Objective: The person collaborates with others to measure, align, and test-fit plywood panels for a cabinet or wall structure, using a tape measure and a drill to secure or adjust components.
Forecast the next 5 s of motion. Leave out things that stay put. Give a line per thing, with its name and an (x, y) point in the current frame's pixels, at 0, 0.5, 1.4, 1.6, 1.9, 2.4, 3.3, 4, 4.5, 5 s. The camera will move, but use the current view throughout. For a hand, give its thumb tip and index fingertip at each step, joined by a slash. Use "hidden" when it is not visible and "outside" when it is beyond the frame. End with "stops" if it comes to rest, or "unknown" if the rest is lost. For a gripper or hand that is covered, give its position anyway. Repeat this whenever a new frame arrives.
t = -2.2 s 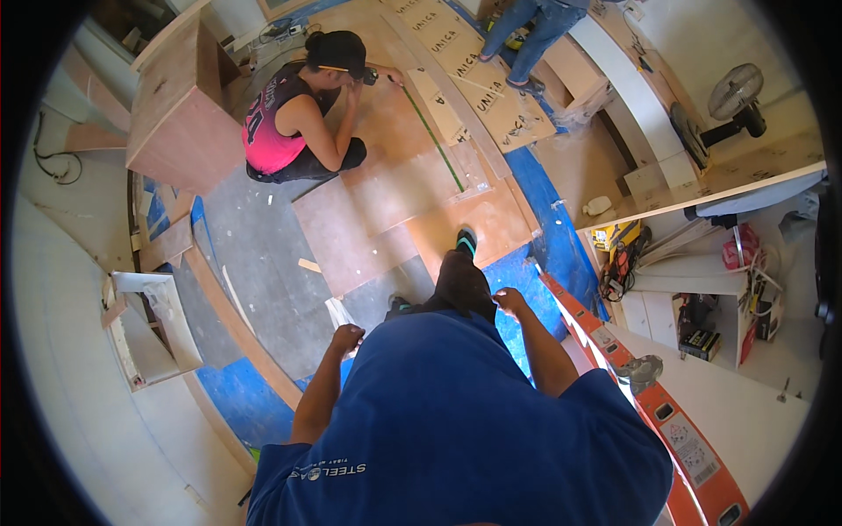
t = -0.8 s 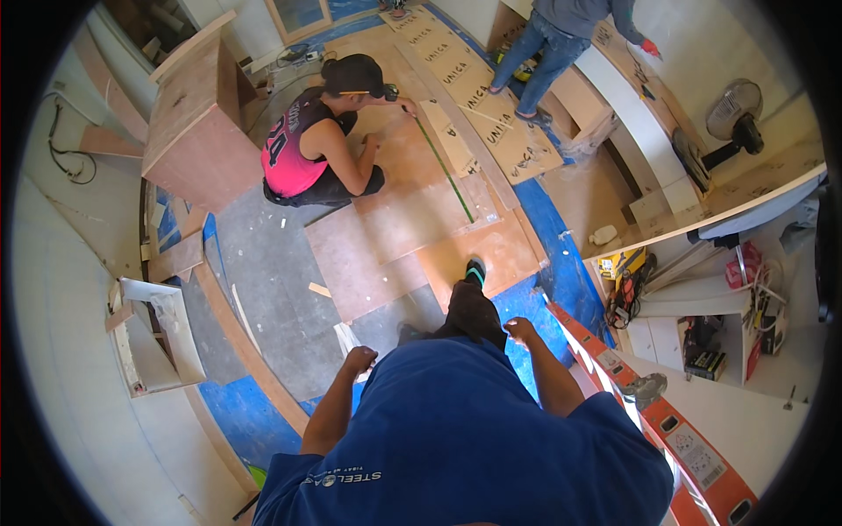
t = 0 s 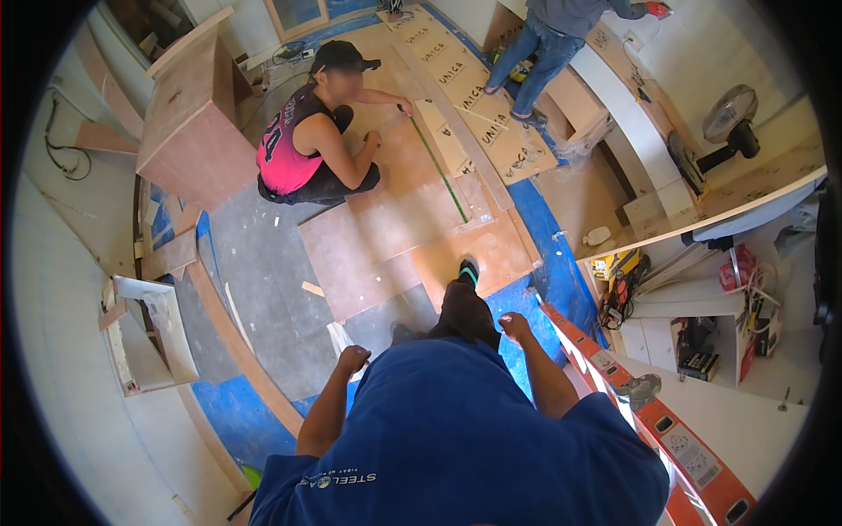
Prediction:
left hand: (368, 354)/(366, 358) (437, 326)/(433, 313) (351, 361)/(346, 366) (357, 376)/(356, 379) (351, 357)/(352, 361) (356, 363)/(357, 365) (358, 359)/(359, 361) (362, 355)/(362, 361) (367, 355)/(368, 361) (378, 338)/(378, 344)
right hand: (498, 319)/(500, 319) (410, 288)/(403, 288) (505, 332)/(507, 333) (501, 352)/(503, 355) (493, 320)/(495, 321) (494, 331)/(496, 332) (494, 324)/(496, 323) (495, 326)/(497, 326) (500, 322)/(501, 324) (504, 317)/(506, 319)

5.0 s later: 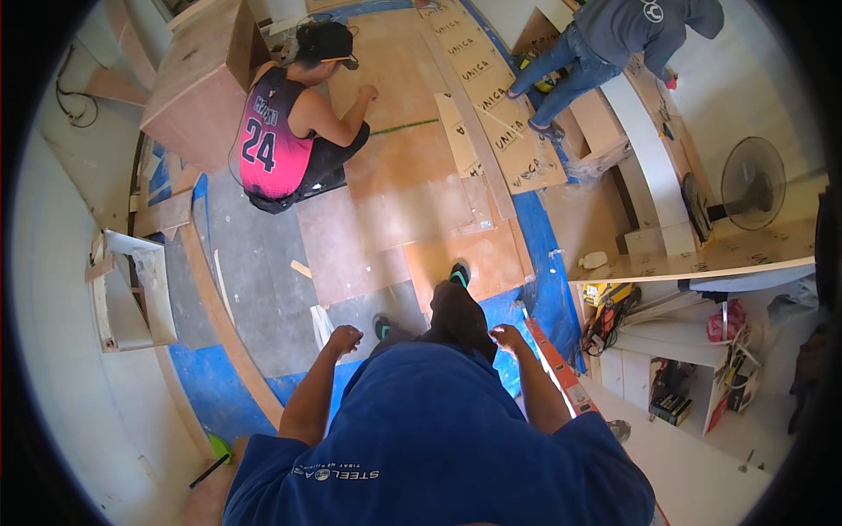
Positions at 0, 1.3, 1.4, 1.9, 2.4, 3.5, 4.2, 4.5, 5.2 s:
left hand: (361, 334)/(360, 340) (358, 347)/(357, 354) (358, 345)/(356, 352) (429, 279)/(422, 298) (496, 261)/(485, 274) (507, 202)/(504, 216) (558, 203)/(558, 215) stops
right hand: (490, 333)/(492, 334) (499, 325)/(500, 322) (506, 312)/(507, 310) (525, 255)/(521, 246) (545, 227)/(543, 229) (435, 54)/(426, 44) (430, 20)/(423, 8) stops

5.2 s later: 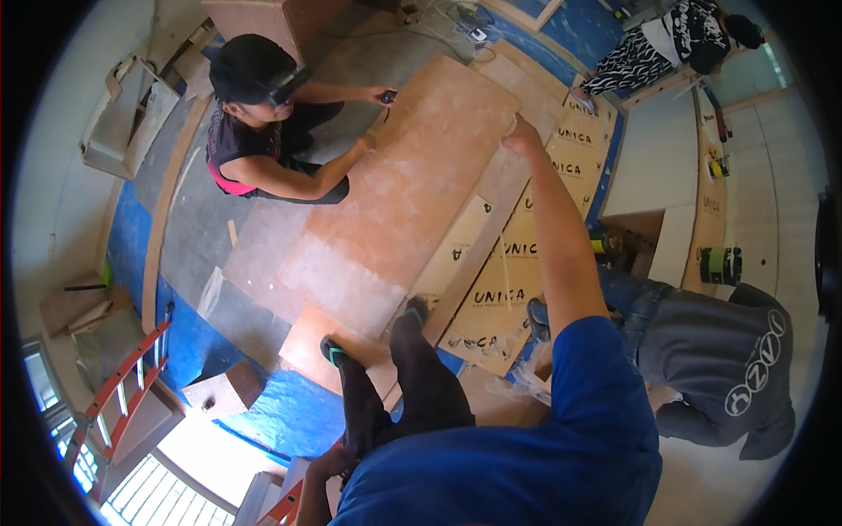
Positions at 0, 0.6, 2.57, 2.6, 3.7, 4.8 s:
left hand: (359, 461)/(353, 465) (350, 449)/(345, 453) (343, 453)/(338, 455) (343, 451)/(337, 453) unknown
right hand: (500, 143)/(514, 116) (398, 333)/(398, 314) (365, 144)/(362, 142) (369, 148)/(365, 146) (420, 403)/(421, 397) (416, 405)/(418, 405)

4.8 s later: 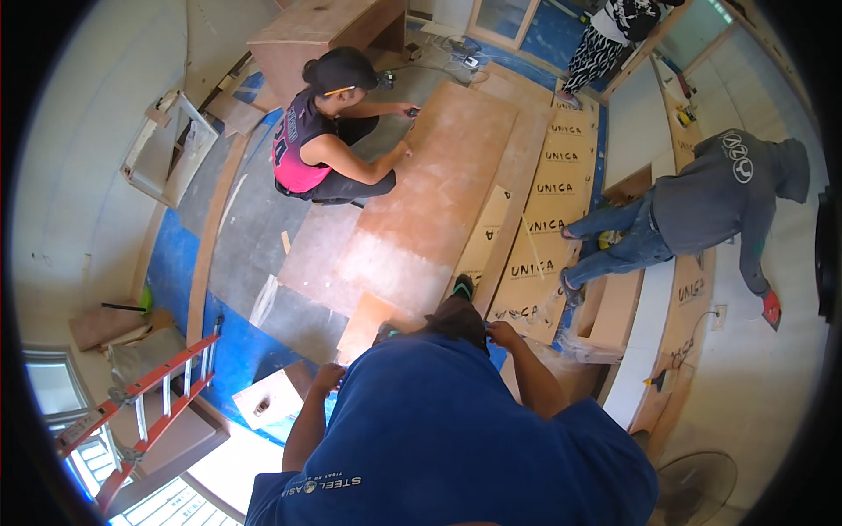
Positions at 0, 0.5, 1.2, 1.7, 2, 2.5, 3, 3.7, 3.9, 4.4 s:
left hand: (347, 370)/(346, 374) (348, 357)/(346, 359) (340, 359)/(341, 356) (351, 352)/(348, 355) (488, 91)/(483, 91) (452, 240)/(456, 226) (331, 400)/(330, 406) (335, 347)/(338, 351) (347, 344)/(349, 349) (343, 349)/(343, 349)
right hand: (486, 332)/(488, 335) (485, 333)/(485, 334) (490, 331)/(489, 330) (515, 358)/(513, 359) (546, 315)/(544, 313) (512, 314)/(510, 313) (489, 318)/(489, 319) (496, 327)/(495, 325) (499, 336)/(501, 335) (481, 329)/(482, 330)

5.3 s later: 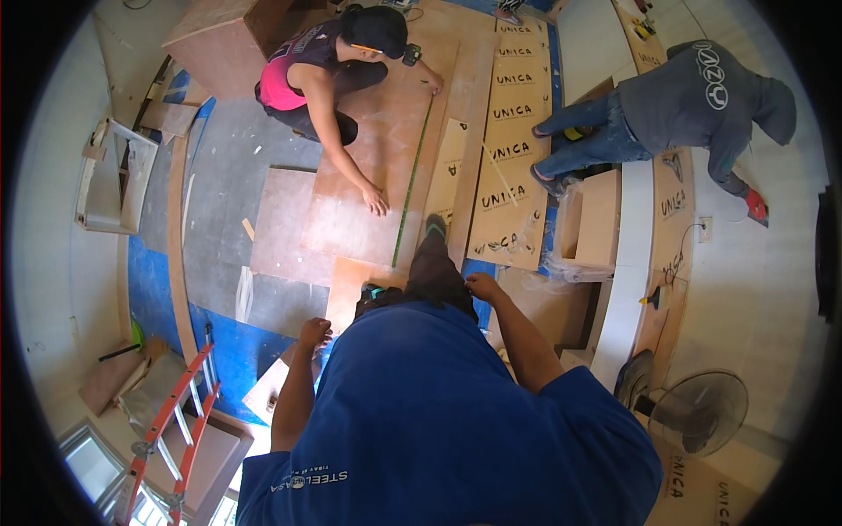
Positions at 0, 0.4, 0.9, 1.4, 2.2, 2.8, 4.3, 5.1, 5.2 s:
left hand: (329, 324)/(330, 324) (331, 326)/(331, 324) (331, 323)/(331, 322) (336, 326)/(336, 324) (336, 324)/(337, 325) (336, 324)/(337, 326) (341, 318)/(343, 322) (349, 334)/(347, 334) (345, 334)/(343, 333)
right hand: (466, 284)/(468, 284) (466, 285)/(468, 284) (465, 282)/(465, 280) (467, 284)/(468, 283) (465, 285)/(466, 282) (464, 283)/(466, 282) (458, 270)/(462, 268) (436, 271)/(444, 269) (445, 270)/(451, 270)

